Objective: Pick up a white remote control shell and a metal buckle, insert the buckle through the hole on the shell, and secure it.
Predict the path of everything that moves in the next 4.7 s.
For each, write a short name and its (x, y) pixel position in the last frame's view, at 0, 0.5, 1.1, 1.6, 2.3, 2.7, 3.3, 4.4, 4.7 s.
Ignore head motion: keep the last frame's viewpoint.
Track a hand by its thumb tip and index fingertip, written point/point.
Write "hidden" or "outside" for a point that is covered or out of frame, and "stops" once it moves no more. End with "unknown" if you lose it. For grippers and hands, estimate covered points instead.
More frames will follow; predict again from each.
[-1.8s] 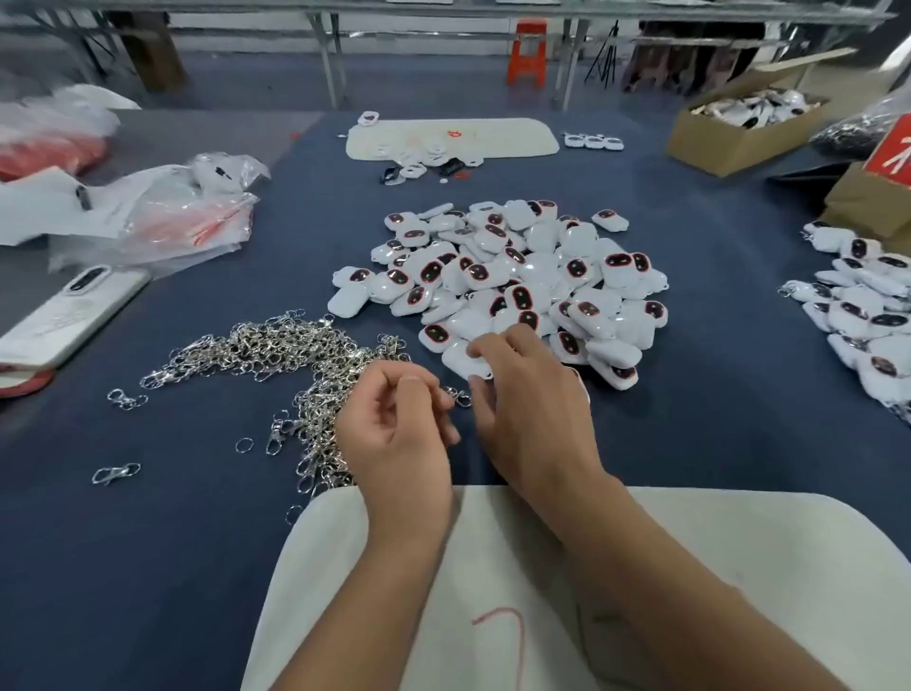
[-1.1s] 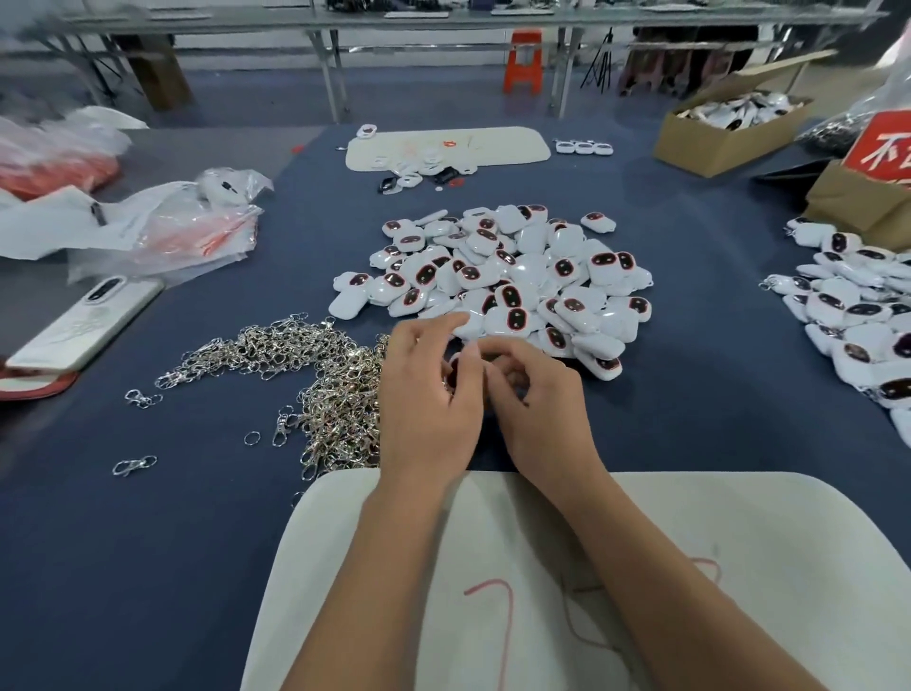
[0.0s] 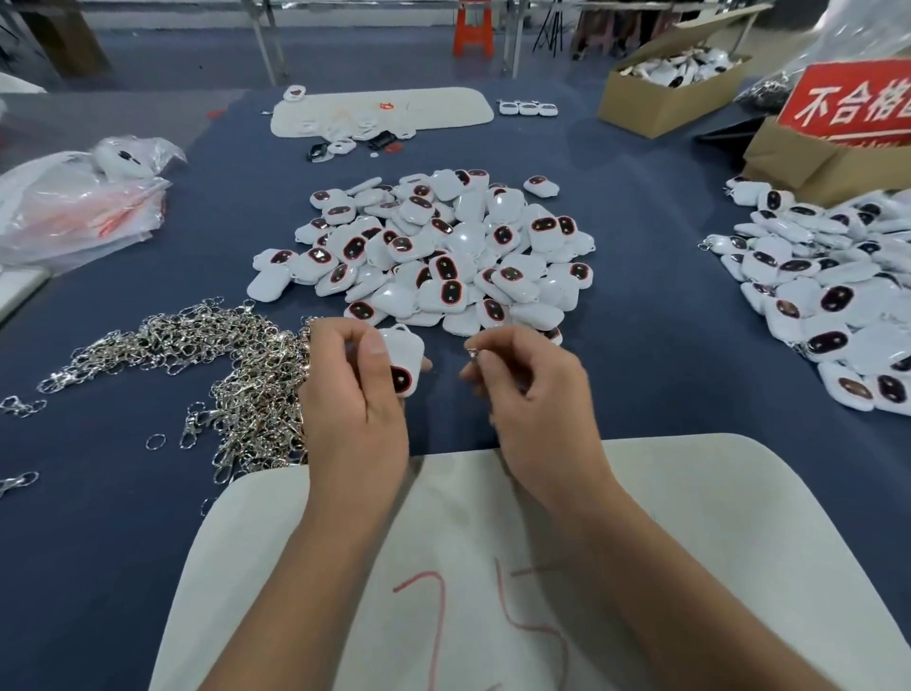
white remote control shell: (400, 359) (414, 377) (409, 381) (409, 382) (421, 388) (423, 390) (425, 382) (515, 342) (517, 343)
metal buckle with key ring: (474, 355) (473, 376) (469, 377) (464, 392) (472, 391) (471, 387) (463, 358) (485, 384) (474, 375)
left hand: (370, 329)/(380, 344) (455, 363)/(436, 357) (450, 377)/(422, 371) (458, 383)/(436, 373) (463, 379)/(466, 393) (468, 375)/(465, 387) (453, 360)/(458, 360) (476, 384)/(483, 387) (465, 375)/(473, 380)
right hand: (489, 357)/(470, 352) (478, 376)/(476, 371) (478, 375)/(471, 364) (472, 377)/(466, 387) (481, 374)/(467, 374) (486, 368)/(473, 366) (442, 405)/(429, 400) (502, 378)/(472, 377) (483, 376)/(471, 374)

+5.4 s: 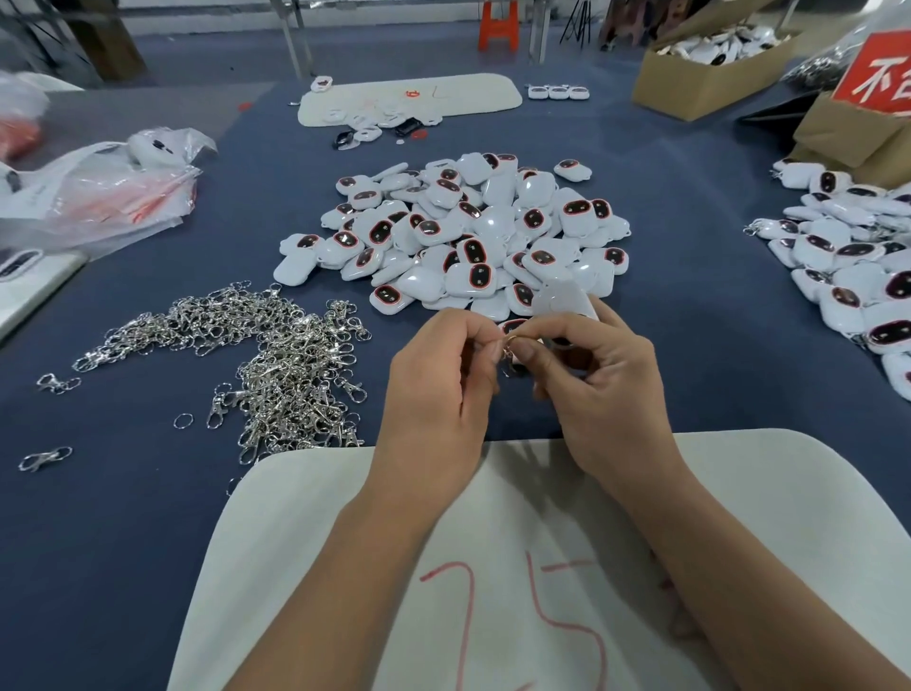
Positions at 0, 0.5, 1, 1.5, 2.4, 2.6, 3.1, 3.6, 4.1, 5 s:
white remote control shell: (564, 306) (563, 309) (559, 345) (558, 352) (559, 350) (557, 349) (553, 344) (539, 344) (538, 348) (528, 346)
metal buckle with key ring: (508, 355) (512, 350) (516, 384) (522, 389) (521, 376) (520, 379) (514, 377) (498, 376) (501, 366) (506, 369)
left hand: (489, 338)/(497, 352) (493, 330)/(502, 345) (501, 371)/(508, 382) (500, 374)/(510, 387) (513, 363)/(521, 362) (510, 370)/(523, 355) (512, 374)/(512, 376) (492, 365)/(503, 354) (488, 366)/(493, 374) (486, 361)/(494, 368)
right hand: (514, 345)/(507, 344) (519, 336)/(507, 331) (559, 331)/(546, 336) (563, 343)/(539, 351) (563, 336)/(544, 344) (561, 331)/(545, 340) (548, 323)/(523, 319) (524, 346)/(519, 353) (528, 361)/(512, 329) (513, 358)/(512, 335)

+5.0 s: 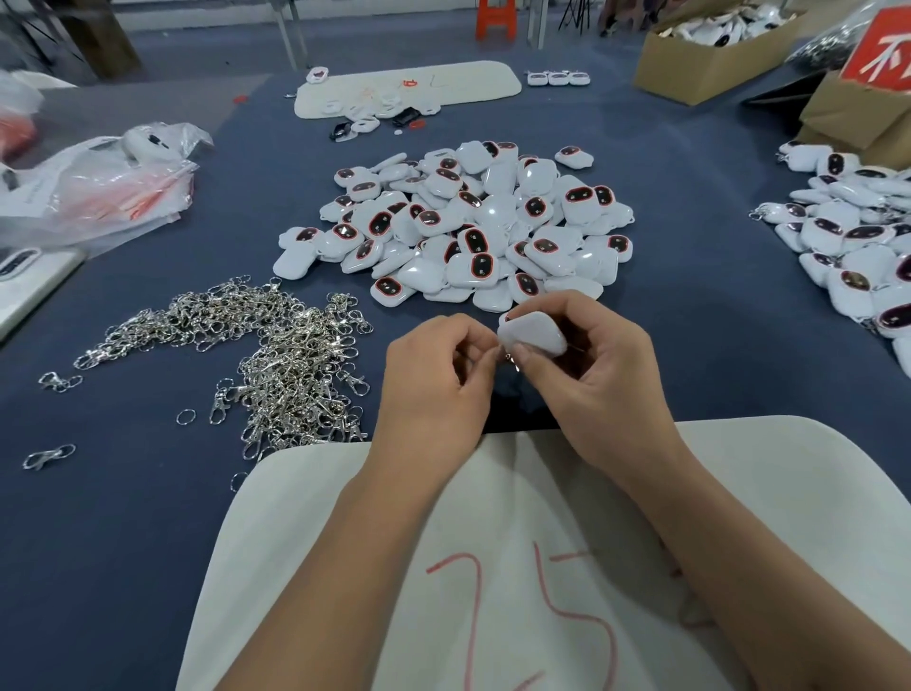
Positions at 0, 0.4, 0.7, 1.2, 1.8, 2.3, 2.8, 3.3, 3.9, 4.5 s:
white remote control shell: (532, 335) (542, 339) (546, 343) (544, 337) (544, 339) (550, 341) (550, 338) (552, 339) (557, 333) (886, 313)
metal buckle with key ring: (510, 359) (504, 366) (502, 358) (509, 341) (510, 356) (519, 359) (515, 360) (517, 369) (519, 357) (782, 308)
left hand: (489, 351)/(497, 358) (493, 345)/(496, 355) (495, 341)/(499, 350) (502, 349)/(503, 353) (508, 360)/(499, 372) (514, 364)/(514, 367) (510, 361)/(509, 365) (507, 365)/(507, 370) (512, 363)/(518, 368) (787, 281)/(799, 293)
right hand: (517, 347)/(516, 324) (523, 341)/(535, 327) (530, 339)/(523, 331) (522, 341)/(520, 324) (525, 341)/(523, 328) (531, 334)/(519, 333) (526, 336)/(528, 324) (532, 334)/(531, 322) (547, 323)/(546, 305) (836, 285)/outside

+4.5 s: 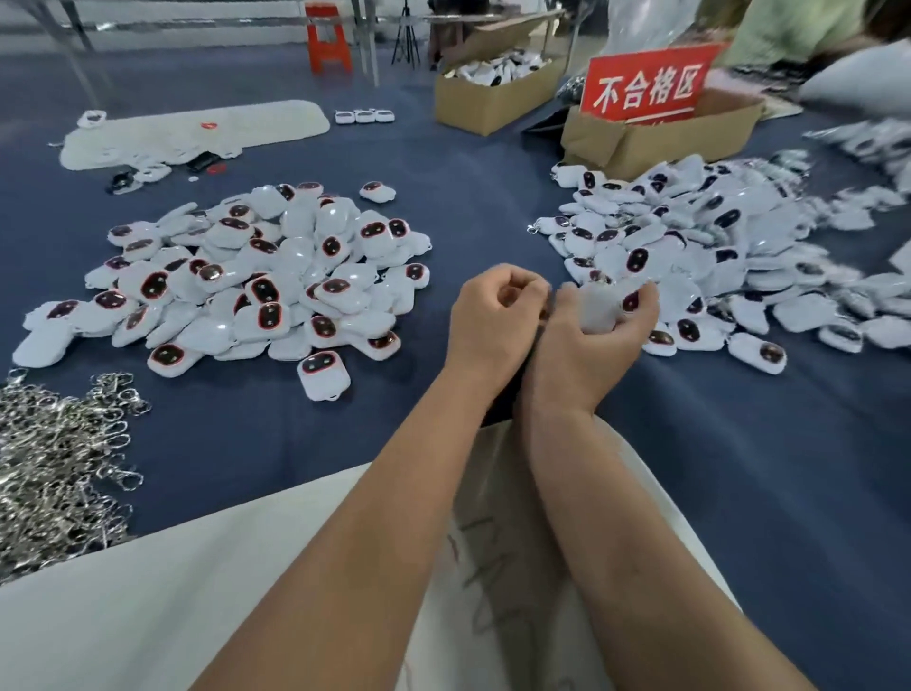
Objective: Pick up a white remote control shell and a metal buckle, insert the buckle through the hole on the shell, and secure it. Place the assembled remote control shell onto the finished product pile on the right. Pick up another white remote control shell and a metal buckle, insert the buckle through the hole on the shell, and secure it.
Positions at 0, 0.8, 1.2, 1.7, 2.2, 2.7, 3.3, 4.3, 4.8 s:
metal buckle with key ring: (547, 311) (560, 295) stops
white remote control shell: (323, 375) (323, 375) (324, 380) (324, 388) (217, 399) (75, 390) (225, 403) (263, 405) (265, 404)
metal buckle with key ring: hidden hidden hidden (156, 400) (159, 409) (163, 419) (308, 425) (307, 395) (307, 402)
left hand: (536, 290)/(546, 299) (355, 335)/(358, 348) (157, 414)/(147, 388) (303, 411)/(315, 368) (226, 380)/(196, 384) (79, 377)/(28, 374) (221, 403)/(224, 363) (300, 383)/(302, 390) (307, 389)/(307, 398)
right hand: (568, 288)/(644, 277) (389, 353)/(368, 352) (317, 421)/(268, 382) (372, 374)/(344, 365) (300, 395)/(285, 383) (207, 417)/(197, 423) (324, 400)/(299, 399) (326, 379)/(316, 381) (323, 374)/(307, 391)

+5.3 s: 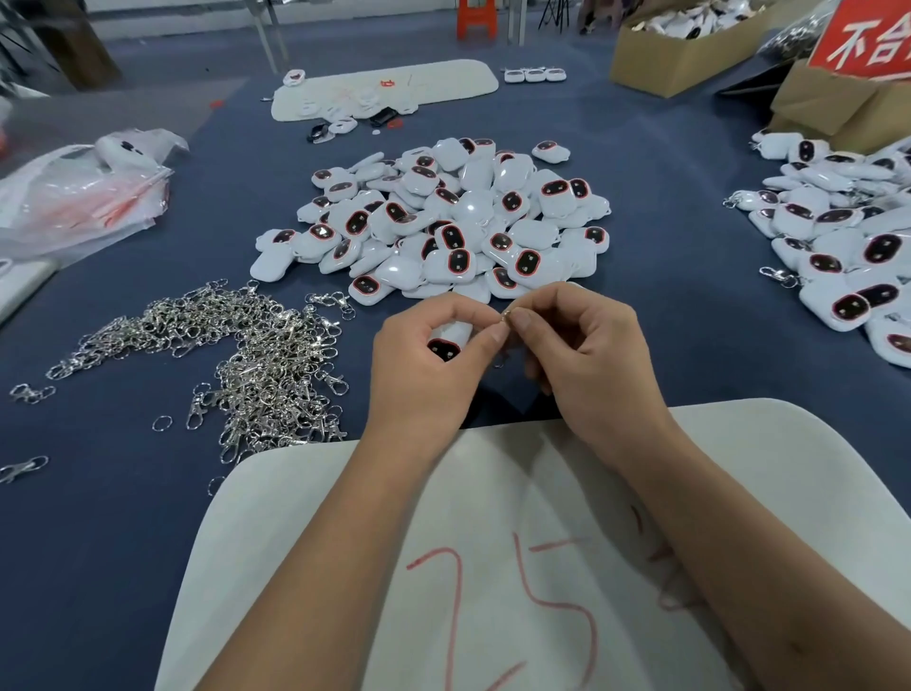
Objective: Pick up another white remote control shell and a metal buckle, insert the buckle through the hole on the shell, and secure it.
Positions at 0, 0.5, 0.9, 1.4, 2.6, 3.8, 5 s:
white remote control shell: (450, 341) (448, 331) (462, 329) (466, 333) (463, 337) (457, 339) (547, 337)
left hand: (503, 325)/(503, 331) (479, 323)/(486, 322) (482, 329)/(495, 327) (489, 324)/(498, 323) (494, 335)/(506, 307) (499, 324)/(504, 332) (485, 308)/(486, 319)
right hand: (518, 312)/(510, 329) (502, 327)/(497, 335) (503, 331)/(497, 351) (504, 338)/(498, 350) (511, 341)/(512, 353) (513, 323)/(506, 325) (493, 329)/(493, 327)

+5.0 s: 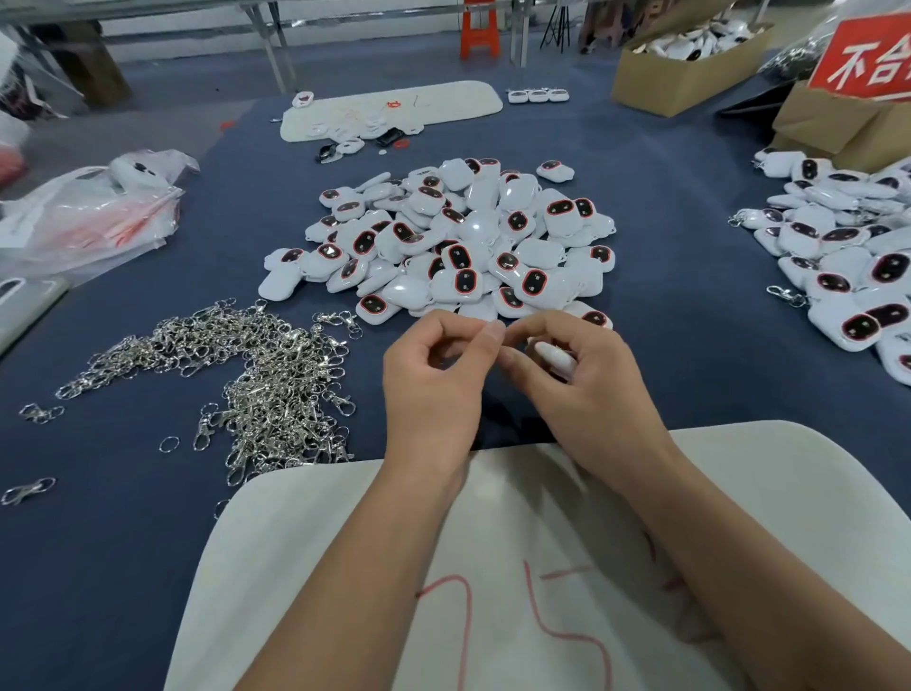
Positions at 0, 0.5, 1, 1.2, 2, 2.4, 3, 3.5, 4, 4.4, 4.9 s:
white remote control shell: (555, 359) (582, 347) (581, 345) (582, 344) (582, 345) (580, 344) (579, 340) (578, 342) (576, 345) (583, 343) (585, 335)
metal buckle with key ring: (503, 346) (510, 354) (523, 366) (521, 364) (517, 350) (522, 363) (527, 372) (526, 374) (519, 361) (526, 348) (526, 345)
left hand: (493, 329)/(494, 340) (497, 329)/(510, 336) (521, 359)/(517, 343) (520, 356)/(513, 342) (507, 348)/(514, 348) (517, 353)/(521, 355) (513, 355)/(526, 349) (511, 347)/(525, 349) (502, 346)/(517, 350) (505, 326)/(515, 330) (506, 322)/(516, 324)
right hand: (501, 350)/(501, 348) (521, 340)/(515, 340) (524, 343)/(517, 336) (523, 338)/(525, 341) (528, 345)/(527, 349) (528, 349)/(531, 356) (529, 351)/(530, 364) (529, 355)/(533, 367) (527, 346)/(534, 360) (537, 340)/(536, 344) (533, 332)/(536, 345)

